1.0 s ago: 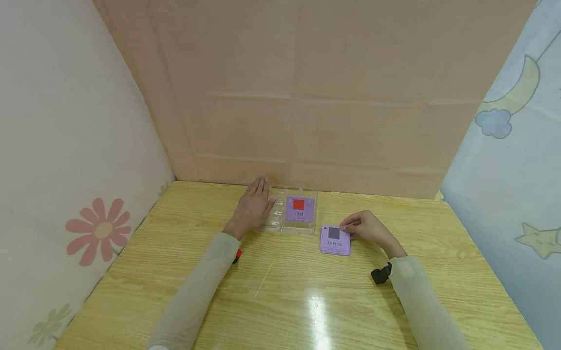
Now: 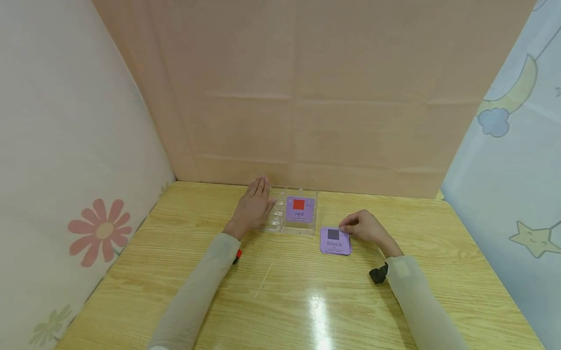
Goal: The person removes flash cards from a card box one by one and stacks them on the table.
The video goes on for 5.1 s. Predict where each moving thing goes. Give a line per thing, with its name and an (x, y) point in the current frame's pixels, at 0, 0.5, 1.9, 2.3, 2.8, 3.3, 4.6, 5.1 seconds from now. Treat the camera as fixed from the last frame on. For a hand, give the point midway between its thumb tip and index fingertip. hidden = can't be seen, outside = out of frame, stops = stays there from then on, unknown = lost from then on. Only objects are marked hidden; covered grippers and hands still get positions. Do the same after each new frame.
right hand: (347, 231) (346, 231) (345, 223) (344, 221) (342, 220) (339, 217) (329, 204) (322, 201)

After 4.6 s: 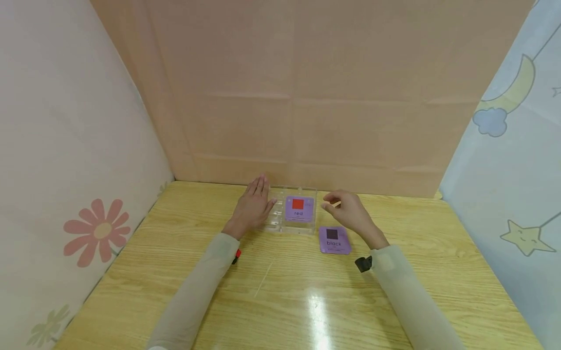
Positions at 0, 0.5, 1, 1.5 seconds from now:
right hand: (328, 204) (321, 201) (317, 202) (314, 203)

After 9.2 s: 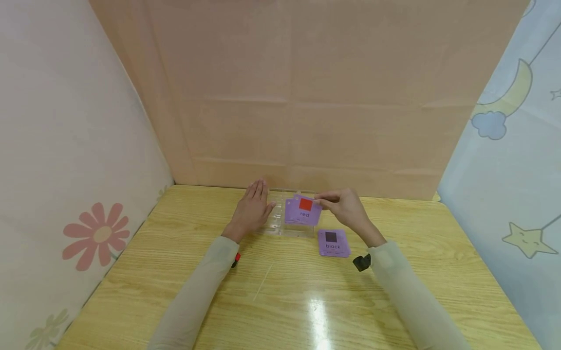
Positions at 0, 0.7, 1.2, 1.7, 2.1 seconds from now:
purple flash card labeled red: (305, 211) (310, 217) (315, 221) (320, 225) (323, 229)
right hand: (320, 202) (326, 207) (329, 211) (335, 214) (338, 218)

